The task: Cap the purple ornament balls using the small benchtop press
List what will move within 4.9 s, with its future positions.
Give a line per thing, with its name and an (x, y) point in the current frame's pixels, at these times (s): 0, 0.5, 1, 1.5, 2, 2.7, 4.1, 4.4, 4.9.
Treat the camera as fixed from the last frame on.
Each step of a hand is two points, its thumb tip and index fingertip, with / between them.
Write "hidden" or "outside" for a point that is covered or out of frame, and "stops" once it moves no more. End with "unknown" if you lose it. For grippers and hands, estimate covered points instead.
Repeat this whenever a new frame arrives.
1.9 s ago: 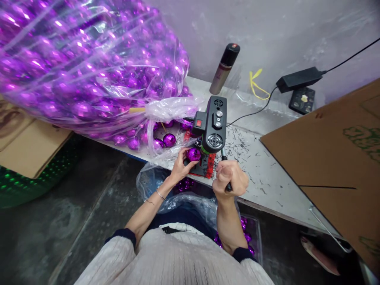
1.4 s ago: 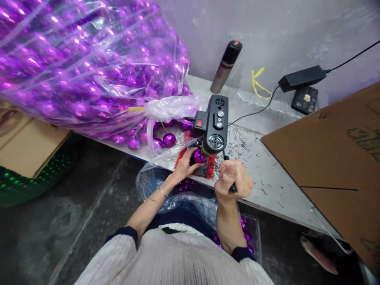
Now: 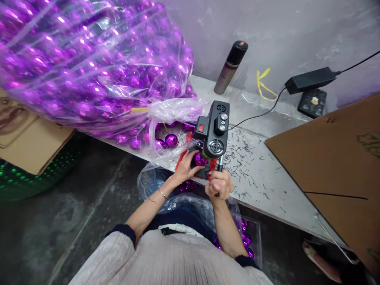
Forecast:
press lever with black grip: (218, 182) (215, 182) (226, 185) (224, 185) (231, 184) (229, 184) (228, 185) (225, 185) (224, 185)
purple ornament ball: (201, 159) (201, 159) (194, 180) hidden hidden hidden hidden hidden hidden
purple ornament ball: (171, 141) (171, 141) (171, 141) (174, 138) (193, 156) (201, 158) (194, 178) hidden hidden
purple ornament ball: (170, 124) (170, 124) (170, 124) (170, 124) (170, 124) (170, 124) (170, 124) (170, 124) (178, 132)
left hand: (203, 168)/(199, 151) (203, 166)/(200, 151) (197, 185)/(195, 165) (180, 139)/(173, 131) (194, 160)/(190, 148) (203, 166)/(198, 150) (194, 185)/(194, 169) (189, 171)/(188, 157) (183, 133)/(174, 125)
right hand: (214, 185)/(209, 184) (212, 184)/(207, 184) (221, 174)/(214, 182) (219, 175)/(213, 183) (226, 172)/(217, 179) (222, 175)/(215, 181) (225, 174)/(216, 182) (220, 174)/(213, 182) (219, 175)/(212, 182)

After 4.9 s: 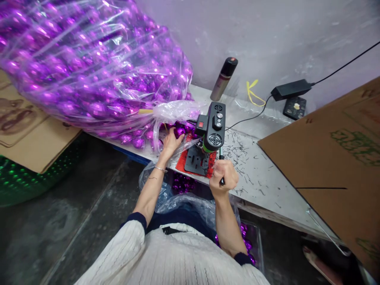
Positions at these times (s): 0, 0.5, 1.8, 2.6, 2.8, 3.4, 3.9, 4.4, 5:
press lever with black grip: (222, 175) (221, 174) (227, 172) (217, 176) (217, 176) (214, 176) (223, 175) stops
purple ornament ball: (179, 131) (183, 132) (201, 154) (201, 152) (201, 152) (200, 154) (196, 179) hidden hidden
purple ornament ball: (190, 127) (190, 127) (190, 127) (190, 127) (190, 127) (190, 127) (190, 127) (187, 139) (184, 154)
left hand: (182, 135)/(175, 128) (185, 133)/(179, 125) (201, 163)/(197, 150) (201, 165)/(198, 150) (202, 165)/(198, 151) (202, 164)/(198, 150) (198, 191)/(197, 171) unknown
right hand: (217, 166)/(211, 173) (217, 166)/(212, 174) (222, 162)/(215, 169) (214, 174)/(208, 178) (215, 175)/(208, 178) (210, 175)/(206, 178) (219, 167)/(212, 174) stops

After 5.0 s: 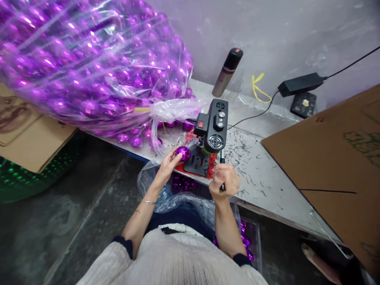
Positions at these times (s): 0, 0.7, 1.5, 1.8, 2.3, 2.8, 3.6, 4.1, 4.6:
press lever with black grip: (223, 180) (226, 178) (228, 178) (227, 178) (219, 179) (218, 179) (231, 176) (223, 179) (222, 179)
purple ornament ball: (183, 154) (198, 158) (201, 156) (201, 156) (201, 157) (200, 157) (200, 160) hidden hidden
left hand: (183, 154)/(182, 147) (200, 165)/(197, 150) (204, 165)/(200, 151) (203, 166)/(199, 149) (202, 165)/(199, 149) (202, 166)/(198, 150) (202, 170)/(198, 154) (190, 194)/(193, 184) (184, 122)/(183, 120)
right hand: (218, 171)/(213, 179) (222, 170)/(214, 177) (222, 169)/(216, 177) (222, 169)/(215, 177) (215, 177)/(209, 180) (215, 178)/(208, 181) (224, 168)/(216, 174) (218, 171)/(212, 179) (218, 171)/(212, 179)

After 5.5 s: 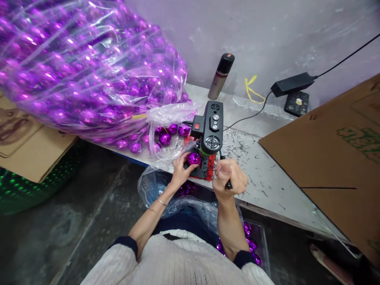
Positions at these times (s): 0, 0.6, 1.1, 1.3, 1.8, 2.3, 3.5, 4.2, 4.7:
press lever with black grip: (227, 177) (224, 180) (215, 180) (215, 180) (215, 181) (214, 179) (219, 179) stops
purple ornament ball: (164, 139) (164, 139) (164, 139) (164, 139) (164, 139) (164, 139) (167, 138) (186, 156) (197, 159)
left hand: (197, 163)/(191, 153) (202, 166)/(196, 152) (202, 166)/(197, 152) (202, 167)/(197, 152) (201, 166)/(197, 152) (201, 165)/(197, 152) (173, 141)/(168, 131) (188, 156)/(184, 148) (200, 166)/(193, 152)
right hand: (221, 166)/(214, 173) (217, 171)/(212, 178) (212, 178)/(206, 181) (213, 179)/(207, 182) (212, 181)/(206, 181) (210, 181)/(205, 181) (215, 172)/(209, 178) stops

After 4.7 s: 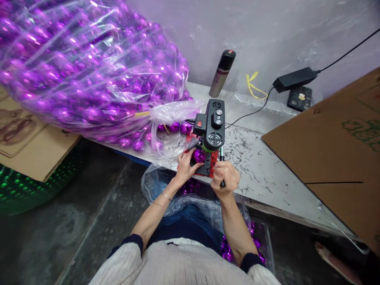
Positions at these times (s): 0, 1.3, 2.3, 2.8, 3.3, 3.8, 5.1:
press lever with black grip: (222, 176) (219, 176) (218, 176) (231, 171) (223, 174) (224, 175) (226, 175)
purple ornament ball: (186, 127) (186, 127) (186, 127) (186, 127) (186, 127) (181, 131) (200, 159)
left hand: (202, 163)/(195, 149) (205, 167)/(200, 150) (204, 166)/(200, 150) (203, 171)/(197, 153) (186, 152)/(187, 147) (188, 134)/(181, 127) (203, 166)/(199, 151)
right hand: (217, 169)/(212, 175) (216, 174)/(211, 178) (215, 175)/(209, 177) (225, 162)/(217, 171) (219, 166)/(213, 175) stops

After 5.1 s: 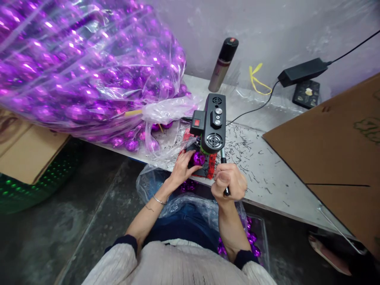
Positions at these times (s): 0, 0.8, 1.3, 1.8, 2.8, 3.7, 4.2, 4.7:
press lever with black grip: (226, 181) (218, 181) (218, 181) (217, 181) (223, 181) stops
purple ornament ball: hidden hidden hidden hidden hidden (181, 148) (196, 154) (201, 160)
left hand: (201, 167)/(197, 151) (203, 164)/(199, 149) (202, 164)/(199, 150) (202, 164)/(198, 149) (189, 179)/(187, 166) (178, 148)/(179, 141) (200, 161)/(193, 148) (202, 167)/(198, 152)
right hand: (221, 173)/(213, 179) (214, 179)/(208, 182) (214, 180)/(208, 182) (213, 181)/(207, 181) (218, 173)/(212, 181) stops

